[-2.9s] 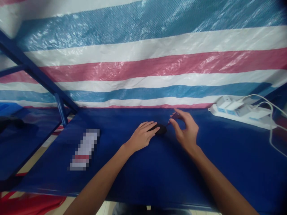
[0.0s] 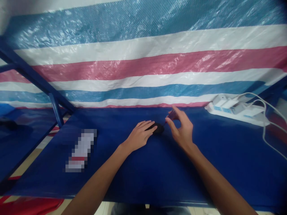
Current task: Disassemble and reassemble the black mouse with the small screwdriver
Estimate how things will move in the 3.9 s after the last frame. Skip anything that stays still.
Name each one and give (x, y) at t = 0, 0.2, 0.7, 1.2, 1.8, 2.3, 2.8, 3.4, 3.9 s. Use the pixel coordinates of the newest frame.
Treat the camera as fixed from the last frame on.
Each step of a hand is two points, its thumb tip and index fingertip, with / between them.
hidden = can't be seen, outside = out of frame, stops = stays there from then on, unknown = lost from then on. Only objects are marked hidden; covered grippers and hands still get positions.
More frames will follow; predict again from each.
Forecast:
black computer mouse: (156, 128) (156, 129) (155, 128) (156, 128) (149, 123) (151, 126) (153, 130) (153, 133) (154, 132)
small red and clear screwdriver: (169, 118) (170, 119) (170, 118) (172, 119) (159, 135) (153, 140) stops
left hand: (151, 133)/(158, 128) (151, 133)/(158, 128) (151, 133)/(158, 128) (151, 133)/(158, 127) (147, 126)/(147, 118) (147, 123)/(148, 121) (153, 136)/(153, 122) (152, 134)/(150, 118) (144, 121)/(145, 114)
right hand: (169, 119)/(172, 105) (170, 118)/(181, 103) (171, 119)/(181, 104) (173, 119)/(179, 107) (161, 134)/(164, 130) (157, 137)/(161, 134) (156, 135)/(152, 124) (158, 126)/(154, 118) (160, 124)/(156, 118)

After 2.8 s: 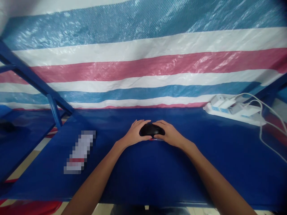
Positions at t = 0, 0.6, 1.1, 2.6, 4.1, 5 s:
black mouse top shell: (152, 128) (151, 124) (151, 121) (148, 117) stops
green and orange circuit board: hidden (151, 132) (151, 132) (155, 120) stops
left hand: (152, 136)/(152, 122) (151, 134)/(149, 118) (143, 122)/(144, 115) (149, 125)/(148, 117) stops
right hand: (155, 135)/(151, 124) (157, 127)/(153, 118) (159, 124)/(155, 118) (158, 125)/(158, 117) (158, 124)/(159, 128) (158, 126)/(157, 116)

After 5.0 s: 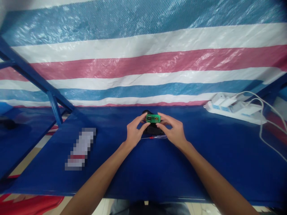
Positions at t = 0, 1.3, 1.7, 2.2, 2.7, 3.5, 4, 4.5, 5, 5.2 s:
black mouse top shell: (148, 113) (148, 113) (148, 113) (148, 113) (152, 117) (153, 121) (153, 125) stops
green and orange circuit board: (153, 119) (156, 118) (154, 122) (151, 128) (150, 129) hidden hidden hidden hidden hidden
left hand: (150, 123)/(148, 114) (150, 123)/(150, 116) (150, 126)/(152, 118) (148, 129)/(147, 126) (148, 130)/(148, 126) (150, 129)/(148, 115) (150, 134)/(148, 115) stops
right hand: (158, 123)/(157, 114) (162, 118)/(161, 126) (160, 120)/(162, 131) (164, 117)/(159, 123) (161, 123)/(157, 122) (162, 117)/(160, 116) (155, 131)/(151, 120) (154, 131)/(149, 121) stops

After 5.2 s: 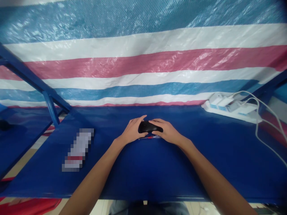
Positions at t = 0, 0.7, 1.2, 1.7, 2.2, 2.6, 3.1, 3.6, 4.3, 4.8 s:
small red and clear screwdriver: (152, 137) (152, 137) (152, 137) (152, 138) (153, 134) (155, 119) (157, 117) stops
left hand: (147, 134)/(147, 116) (146, 127)/(145, 115) (148, 128)/(151, 119) (148, 128)/(151, 120) (141, 119)/(145, 115) (136, 116)/(140, 116) (144, 121)/(145, 121) (144, 121)/(144, 122) (145, 123)/(144, 123) (145, 124)/(145, 124)
right hand: (152, 131)/(148, 122) (157, 127)/(153, 118) (155, 123)/(153, 121) (160, 137)/(161, 135) (160, 133)/(161, 133) (166, 116)/(165, 116) (167, 115)/(165, 114) (168, 115)/(166, 115) (167, 116)/(166, 115) (165, 117)/(165, 115)

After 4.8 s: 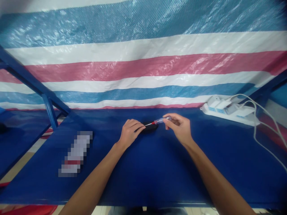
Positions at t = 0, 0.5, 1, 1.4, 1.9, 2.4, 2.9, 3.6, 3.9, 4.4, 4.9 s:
black computer mouse: (147, 128) (147, 126) (152, 128) stops
small red and clear screwdriver: (157, 122) (160, 121) (169, 121) (169, 120) (165, 119) stops
left hand: (145, 127)/(144, 127) (147, 128)/(146, 125) (149, 133)/(154, 129) stops
right hand: (164, 120)/(164, 118) (168, 117)/(167, 115) (174, 116)/(173, 112) (171, 117)/(170, 112) (168, 120)/(168, 109) (168, 119)/(169, 111) (168, 119)/(168, 110) (168, 119)/(170, 110) (169, 118)/(168, 109) (170, 118)/(168, 109) (168, 119)/(167, 111)

